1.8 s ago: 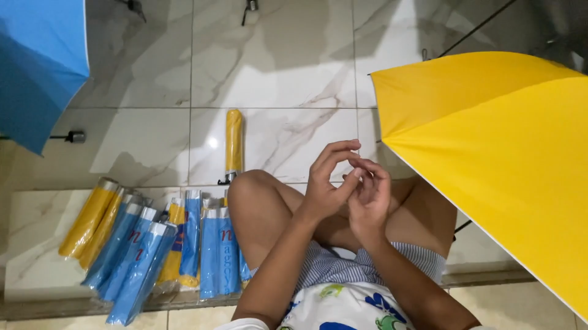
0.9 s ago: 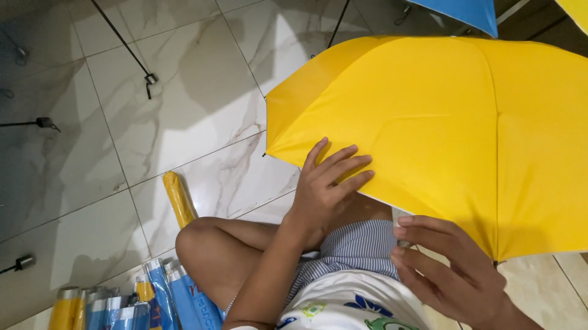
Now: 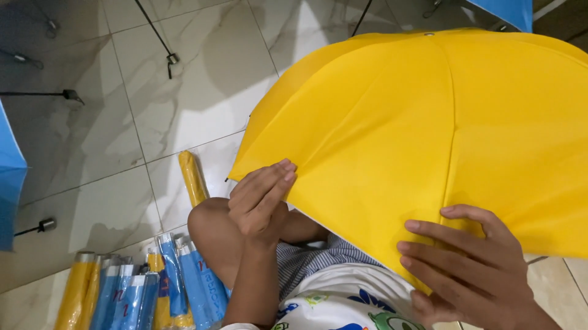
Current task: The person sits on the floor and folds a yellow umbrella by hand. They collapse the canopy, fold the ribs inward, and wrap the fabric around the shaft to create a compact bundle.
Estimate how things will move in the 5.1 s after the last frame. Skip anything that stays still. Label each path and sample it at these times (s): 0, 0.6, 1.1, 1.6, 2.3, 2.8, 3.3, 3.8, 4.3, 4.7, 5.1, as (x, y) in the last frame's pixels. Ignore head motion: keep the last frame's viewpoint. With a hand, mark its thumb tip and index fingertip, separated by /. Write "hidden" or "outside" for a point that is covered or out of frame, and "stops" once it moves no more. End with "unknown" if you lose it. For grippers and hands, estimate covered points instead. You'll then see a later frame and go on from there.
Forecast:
yellow umbrella with silver lining: (423, 138) (400, 127) (359, 116) (306, 99) (255, 82) (255, 76) (255, 72) (248, 56) (223, 23) (242, 18) (221, 1)
left hand: (289, 174)/(293, 176) (274, 207)/(278, 208) (244, 222)/(250, 215) (182, 226)/(192, 221) (248, 186)/(251, 178) (254, 170)/(267, 159) (253, 167)/(262, 157) (241, 150)/(248, 139) (197, 100)/(194, 94) (213, 88)/(206, 85) (174, 22)/outside
right hand: (412, 289)/(406, 261) (424, 213)/(416, 215) (371, 214)/(361, 205) (300, 205)/(280, 192) (274, 162)/(250, 159) (285, 167)/(280, 163) (293, 167)/(299, 158) (274, 159)/(295, 120) (264, 110)/(271, 79) (259, 150)/(266, 139) (263, 169)/(264, 153)

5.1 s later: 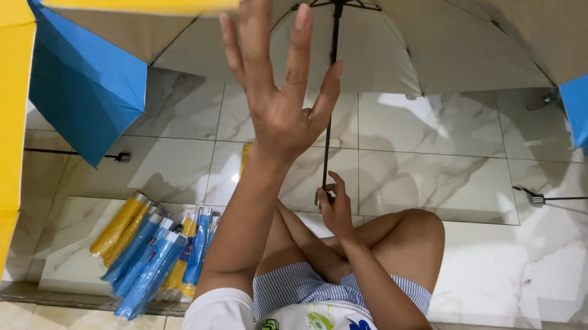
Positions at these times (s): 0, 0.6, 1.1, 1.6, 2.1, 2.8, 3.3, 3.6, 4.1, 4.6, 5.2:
yellow umbrella with silver lining: (345, 37) (338, 63) (309, 85) (293, 80) (293, 78) (299, 81) (290, 90) (293, 97) (300, 105) (316, 118) (321, 141)
left hand: (339, 58)/(308, 23) (342, 166)/(353, 158) (316, 165)/(337, 155) (309, 167)/(320, 164) (308, 175)/(322, 174) (308, 174)/(318, 181) (282, 141)/(296, 157) (294, 142)/(304, 159) (302, 124)/(310, 147) (310, 114)/(316, 139) (328, 140)/(335, 138)
right hand: (321, 190)/(327, 176) (318, 238)/(323, 216) (308, 223)/(321, 186) (339, 160)/(334, 147) (311, 111)/(313, 97) (305, 95)/(308, 86) (295, 111)/(297, 102) (298, 117)/(300, 109) (306, 123)/(309, 113) (319, 129)/(321, 130) (324, 142)/(327, 143)

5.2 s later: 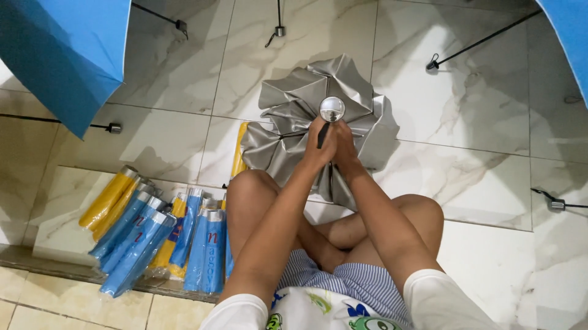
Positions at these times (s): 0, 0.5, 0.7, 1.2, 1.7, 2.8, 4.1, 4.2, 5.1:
yellow umbrella with silver lining: (323, 124) (326, 139) (324, 135) (321, 129) (322, 117) (332, 99) (338, 106) (337, 107) (332, 103)
left hand: (331, 123)/(338, 121) (322, 159)/(313, 138) (317, 168)/(308, 154) (336, 156)/(321, 134) (338, 118)/(329, 109) (341, 103)/(338, 102) (349, 120)/(341, 121) (347, 117)/(339, 120) (321, 118)/(324, 113)
right hand: (326, 124)/(330, 126) (330, 132)/(332, 134) (333, 133)/(335, 132) (325, 131)/(328, 131) (331, 112)/(334, 110) (342, 97)/(344, 95) (348, 109)/(348, 105) (350, 109)/(348, 105) (346, 101)/(344, 99)

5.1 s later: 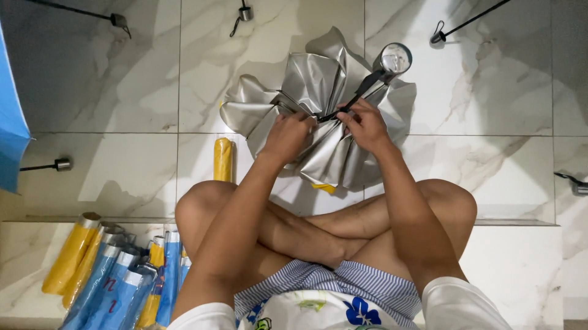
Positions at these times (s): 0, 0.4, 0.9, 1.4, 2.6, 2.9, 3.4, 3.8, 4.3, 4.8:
yellow umbrella with silver lining: (323, 115) (324, 115) (327, 117) (328, 118) (346, 112) (345, 112) (344, 112) (340, 116) (336, 117) (340, 114)
left hand: (311, 134)/(315, 126) (329, 131)/(331, 126) (324, 122)/(326, 121) (329, 133)/(331, 127) (289, 112)/(293, 107) (305, 117)/(312, 108) (305, 122)/(312, 120) (314, 138)/(307, 139) (304, 130)/(302, 114) (317, 133)/(309, 98)
right hand: (341, 113)/(338, 108) (343, 115)/(336, 107) (361, 133)/(347, 112) (337, 121)/(339, 116) (364, 113)/(361, 110) (364, 112)/(360, 110) (364, 111)/(361, 106) (360, 109)/(356, 107) (354, 115)/(351, 115) (347, 111)/(348, 111)

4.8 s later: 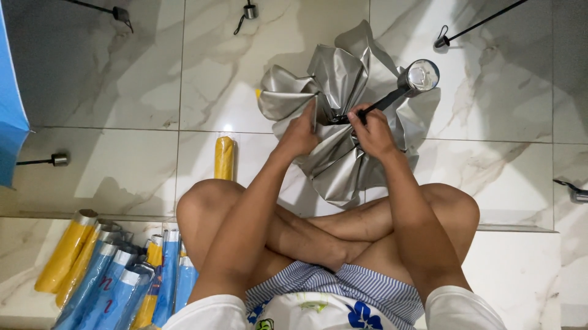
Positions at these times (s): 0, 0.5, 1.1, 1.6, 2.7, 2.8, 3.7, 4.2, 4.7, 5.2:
yellow umbrella with silver lining: (344, 116) (353, 116) (358, 116) (361, 115) (360, 118) (360, 119) (361, 117) (354, 118) stops
left hand: (320, 134)/(313, 98) (332, 157)/(338, 123) (323, 144)/(329, 147) (333, 156)/(333, 155) (294, 123)/(287, 118) (291, 125)/(285, 118) (301, 136)/(306, 129) (325, 131)/(332, 121) (333, 132)/(339, 130) (308, 121)/(311, 115)
right hand: (351, 112)/(352, 113) (341, 111)/(345, 111) (360, 100)/(360, 106) (367, 97)/(367, 103) (367, 103)/(366, 108) (373, 102)/(371, 107) (372, 104)/(373, 109) (355, 108)/(358, 112) (360, 110)/(361, 111) (371, 116)/(370, 112)

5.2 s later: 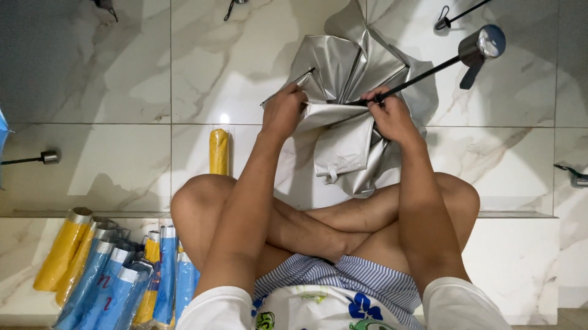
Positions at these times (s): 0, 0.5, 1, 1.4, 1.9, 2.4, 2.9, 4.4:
left hand: (304, 110)/(308, 104) (301, 107)/(306, 96) (305, 106)/(309, 98) (311, 111)/(315, 107) (311, 105)/(301, 105) (311, 122)/(318, 84) (333, 152)/(347, 108) (352, 177)/(353, 170)
right hand: (369, 103)/(368, 99) (369, 105)/(368, 99) (369, 105)/(367, 100) (367, 105)/(365, 100) (361, 106)/(358, 101) (355, 100)/(354, 95) (350, 98)/(351, 96) (353, 96)/(361, 101)

